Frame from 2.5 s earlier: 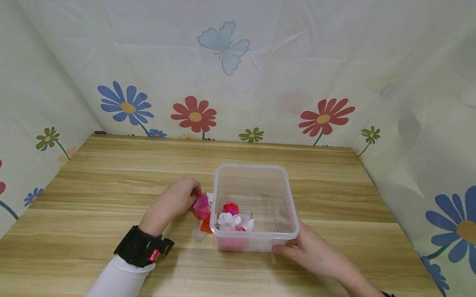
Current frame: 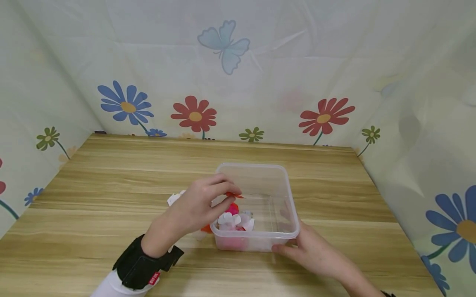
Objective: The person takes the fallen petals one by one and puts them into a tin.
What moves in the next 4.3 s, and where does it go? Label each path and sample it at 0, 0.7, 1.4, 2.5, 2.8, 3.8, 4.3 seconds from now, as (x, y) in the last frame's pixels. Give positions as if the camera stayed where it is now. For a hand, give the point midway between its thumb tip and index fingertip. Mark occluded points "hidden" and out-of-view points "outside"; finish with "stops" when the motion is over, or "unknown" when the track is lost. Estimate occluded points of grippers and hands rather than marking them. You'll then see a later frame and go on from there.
orange-red petal: (236, 196) (254, 207) stops
magenta petal: (201, 203) (201, 203) (201, 203) (199, 202) (198, 201) (200, 188) (205, 180)
left hand: (242, 197) (235, 188) (213, 177) (207, 195) (206, 194) (206, 186) (211, 180)

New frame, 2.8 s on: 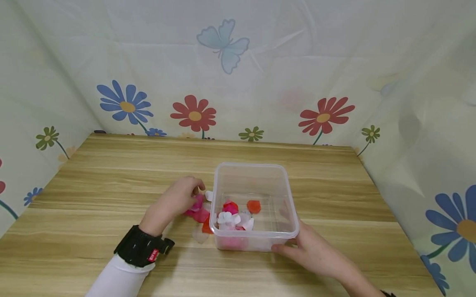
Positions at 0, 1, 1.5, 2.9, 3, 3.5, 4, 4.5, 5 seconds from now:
magenta petal: (198, 200) (199, 188) (204, 180) (229, 187) (230, 187) (226, 206) stops
left hand: (206, 193) (205, 186) (211, 179) (235, 187) (235, 187) (231, 183) (217, 174) (203, 182) (200, 192)

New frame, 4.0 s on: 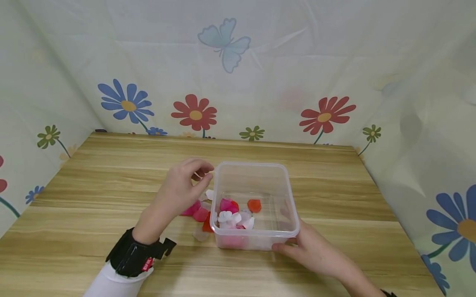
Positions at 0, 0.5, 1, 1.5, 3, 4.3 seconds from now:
pale pink petal: (192, 201) (192, 201) (193, 199) (193, 196) (201, 180) (231, 223)
left hand: (218, 173) (204, 181) (201, 191) (200, 195) (206, 179) (238, 193)

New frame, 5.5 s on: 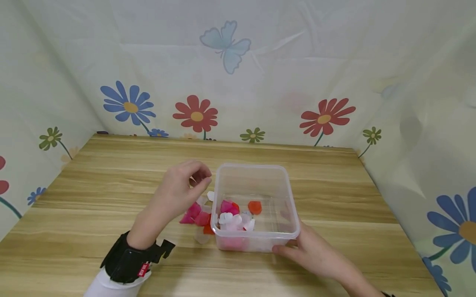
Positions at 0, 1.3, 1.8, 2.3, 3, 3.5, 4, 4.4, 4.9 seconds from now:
magenta petal: (193, 211) (194, 210) (195, 210) (195, 207) (190, 199) (201, 182) (210, 172) (219, 177) (232, 194)
left hand: (216, 179) (195, 215) (195, 216) (193, 213) (195, 202) (207, 183) (213, 173) (222, 178) (236, 194)

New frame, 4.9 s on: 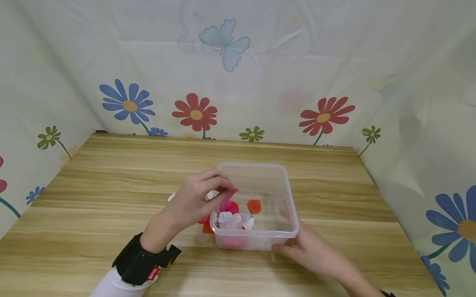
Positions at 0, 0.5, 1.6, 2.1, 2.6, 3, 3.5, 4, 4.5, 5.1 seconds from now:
magenta petal: (231, 193) (237, 218) stops
pale pink petal: (201, 199) (201, 199) (201, 199) (201, 199) (201, 200) (202, 200) (201, 197) (200, 194) (204, 179) (221, 178)
left hand: (236, 193) (233, 189) (211, 188) (208, 198) stops

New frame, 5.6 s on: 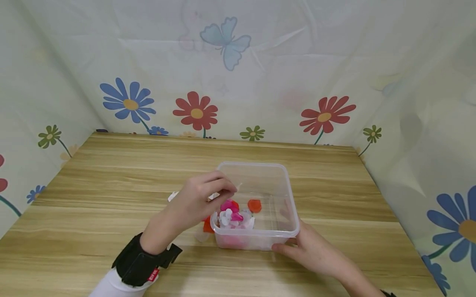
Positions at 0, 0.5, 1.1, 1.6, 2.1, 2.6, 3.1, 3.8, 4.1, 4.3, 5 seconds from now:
pale pink petal: (234, 195) (249, 208) (267, 223) stops
rose pink petal: (202, 214) (202, 214) (202, 214) (202, 214) (205, 214) (206, 212) (202, 199) (215, 177) (225, 183) (231, 190) (246, 239)
left hand: (238, 195) (238, 195) (219, 179) (212, 190) (211, 208) (210, 208) (210, 199) (220, 178) (230, 186) (236, 193) (234, 187)

